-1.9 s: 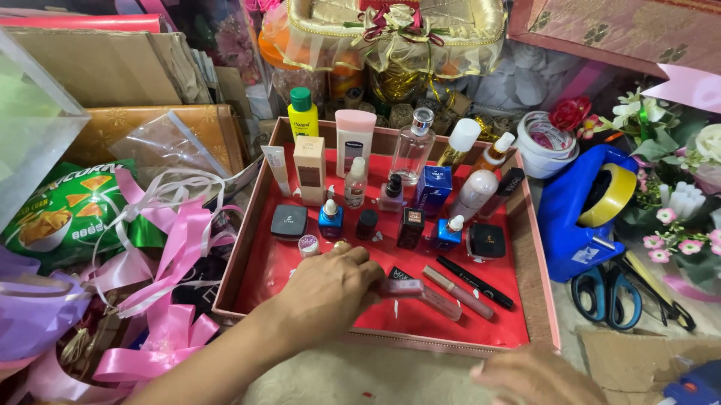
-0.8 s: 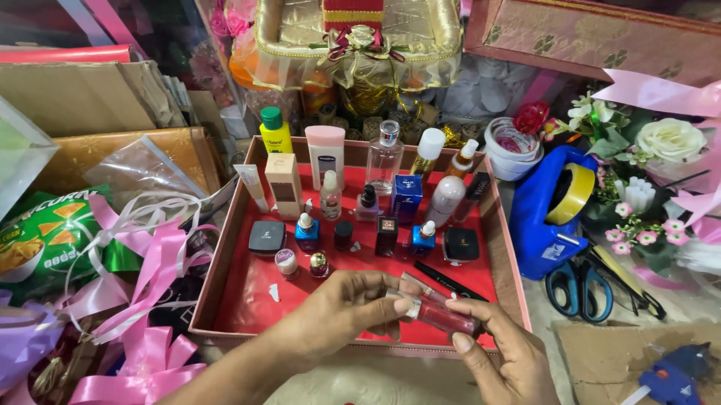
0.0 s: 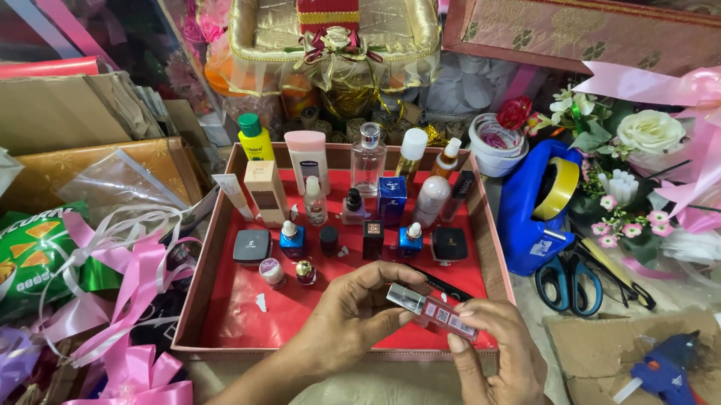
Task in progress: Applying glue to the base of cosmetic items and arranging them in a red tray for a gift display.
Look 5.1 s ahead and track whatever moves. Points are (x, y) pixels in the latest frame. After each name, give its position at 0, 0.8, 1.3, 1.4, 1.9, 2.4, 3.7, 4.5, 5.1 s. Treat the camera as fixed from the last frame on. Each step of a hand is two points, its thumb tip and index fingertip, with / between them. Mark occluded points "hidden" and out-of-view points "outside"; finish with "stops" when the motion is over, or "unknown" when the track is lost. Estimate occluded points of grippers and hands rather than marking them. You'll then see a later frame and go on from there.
red lip gloss tube with silver cap: (433, 312) (436, 301) (426, 303) (422, 298) (425, 297) (422, 295) (418, 280) (412, 264) (404, 263)
left hand: (415, 315)/(422, 283) (415, 295)/(424, 265) (407, 278)/(419, 263) (404, 273)/(419, 258) (412, 287)/(424, 247) (416, 297)/(423, 244) (405, 287)/(428, 265) (394, 281)/(405, 248) (381, 267)/(403, 243)
right hand: (459, 333)/(464, 314) (460, 329)/(457, 306) (451, 329)/(432, 298) (446, 331)/(432, 294) (431, 339)/(444, 302) (427, 337)/(438, 299) (416, 266)/(419, 255) (440, 262)/(426, 259) (426, 259)/(409, 247)

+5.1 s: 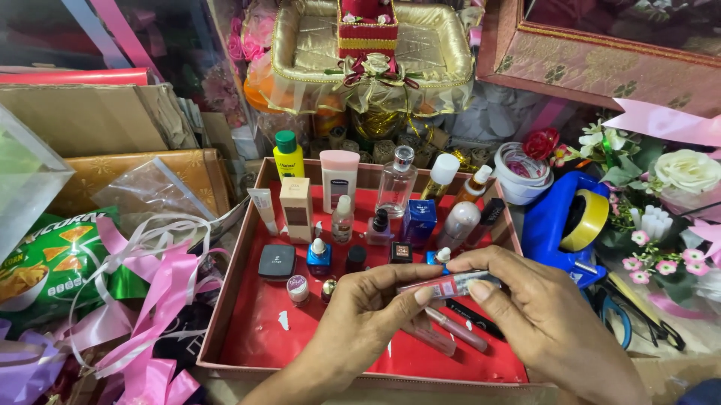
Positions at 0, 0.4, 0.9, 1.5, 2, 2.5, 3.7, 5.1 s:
red lip gloss tube with silver cap: (448, 288) (455, 287) (446, 283) (432, 279) (426, 283) (432, 286) stops
left hand: (430, 292)/(447, 268) (434, 301)/(458, 271) (413, 280)/(432, 267) (405, 275)/(409, 251) (399, 271)/(401, 262) (408, 274)/(409, 265) (427, 288)/(432, 273) (432, 294)/(431, 282)
right hand: (472, 285)/(450, 272) (474, 292)/(457, 281) (464, 297)/(444, 268) (450, 301)/(432, 260) (443, 301)/(418, 261) (449, 303)/(423, 267) (463, 282)/(446, 280) (456, 279)/(446, 280)

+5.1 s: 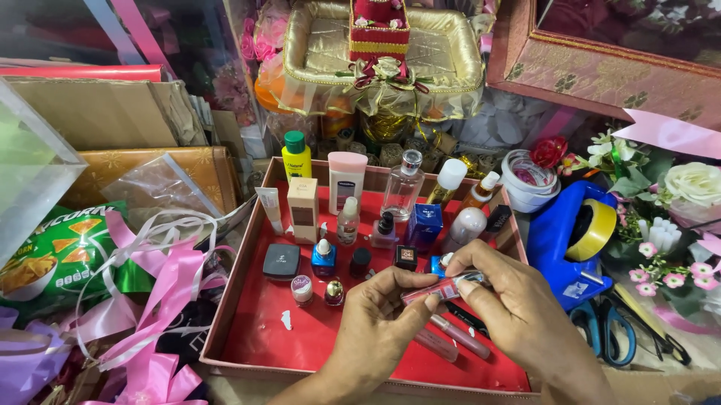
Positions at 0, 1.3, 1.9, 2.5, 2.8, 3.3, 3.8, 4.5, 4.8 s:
red lip gloss tube with silver cap: (443, 290) (432, 290) (429, 298) (408, 294) (416, 290) (469, 282) (482, 313) (476, 346) (453, 324)
clear plastic wrapper: hidden hidden (400, 289) (375, 268) (354, 261) (380, 269) (426, 288) (452, 321) (446, 308)
left hand: (438, 297)/(437, 285) (411, 282)/(407, 286) (400, 262)/(398, 289) (358, 242)/(376, 255) (320, 218)/(330, 238) (377, 252)/(384, 240) (412, 277)/(422, 278) (425, 310)/(450, 314) (461, 364)/(466, 344)
right hand: (462, 283)/(452, 284) (437, 290)/(411, 252) (448, 298)/(446, 296) (411, 308)/(416, 296) (437, 302)/(433, 285) (499, 271)/(488, 267) (510, 310)/(489, 301) (487, 327)/(471, 326) (455, 307)/(444, 301)

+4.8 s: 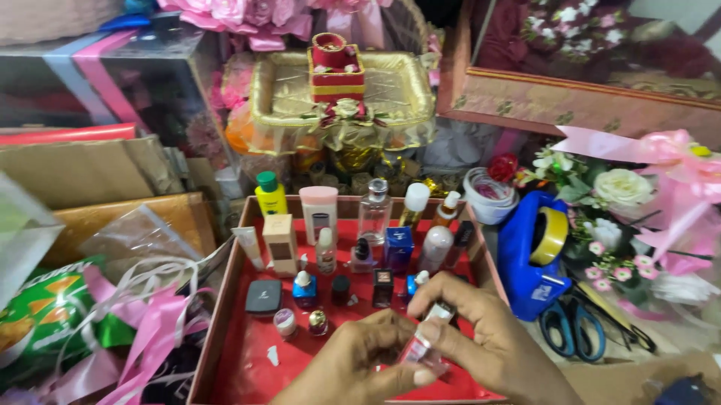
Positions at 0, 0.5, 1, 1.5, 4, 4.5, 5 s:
red lip gloss tube with silver cap: (424, 339) (371, 282) (371, 279) (350, 269) (362, 390) (374, 398) (374, 393)
clear plastic wrapper: (417, 325) (407, 307) (444, 318) (457, 322) hidden hidden hidden
left hand: (434, 375)/(438, 356) (377, 292)/(404, 285) (381, 299)/(391, 275) (321, 251)/(364, 264) (352, 393)/(373, 354) outside/(385, 364) outside/(380, 355)
right hand: (422, 322)/(414, 319) (402, 319)/(399, 304) (467, 301)/(469, 321) (479, 317)/(454, 313) unknown

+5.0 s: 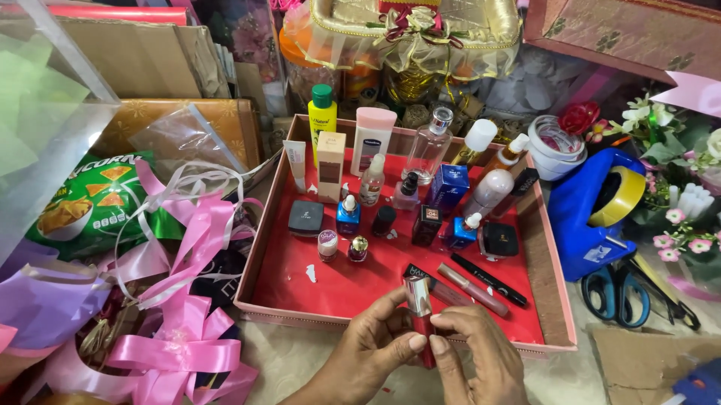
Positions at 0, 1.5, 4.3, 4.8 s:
red lip gloss tube with silver cap: (421, 322) (429, 325) (414, 300) (411, 298)
left hand: (423, 338)/(426, 290) (429, 339)/(428, 288) (427, 340)/(410, 279) (418, 327)/(426, 294)
right hand: (437, 336)/(432, 320) (450, 334)/(448, 339) unknown

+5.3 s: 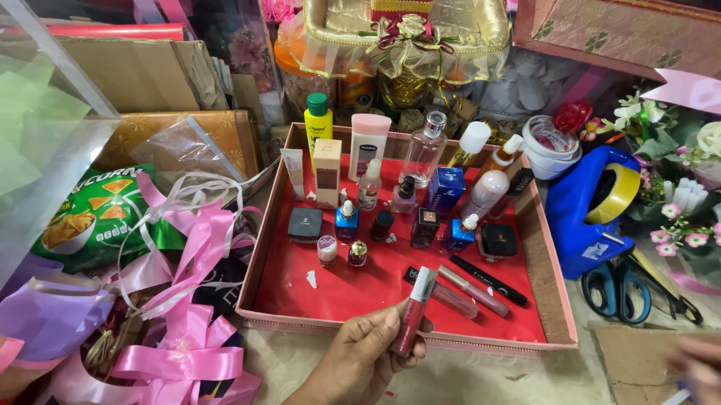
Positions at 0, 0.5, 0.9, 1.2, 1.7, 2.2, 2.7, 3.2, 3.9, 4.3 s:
left hand: (396, 317)/(426, 311) (402, 324)/(423, 298) (407, 328)/(424, 292) (415, 333)/(426, 286) (415, 332)/(429, 289) (413, 331)/(433, 297) (424, 343)/(434, 290) (407, 331)/(431, 301) (424, 340)/(399, 276) (425, 338)/(392, 277)
right hand: (648, 360)/(640, 321) (457, 309)/(447, 268) (449, 314)/(442, 269) (445, 315)/(445, 269) (445, 314)/(443, 270) (448, 316)/(442, 272) (447, 317)/(446, 273) (445, 317)/(447, 274) (455, 314)/(445, 273) (456, 314)/(447, 276)

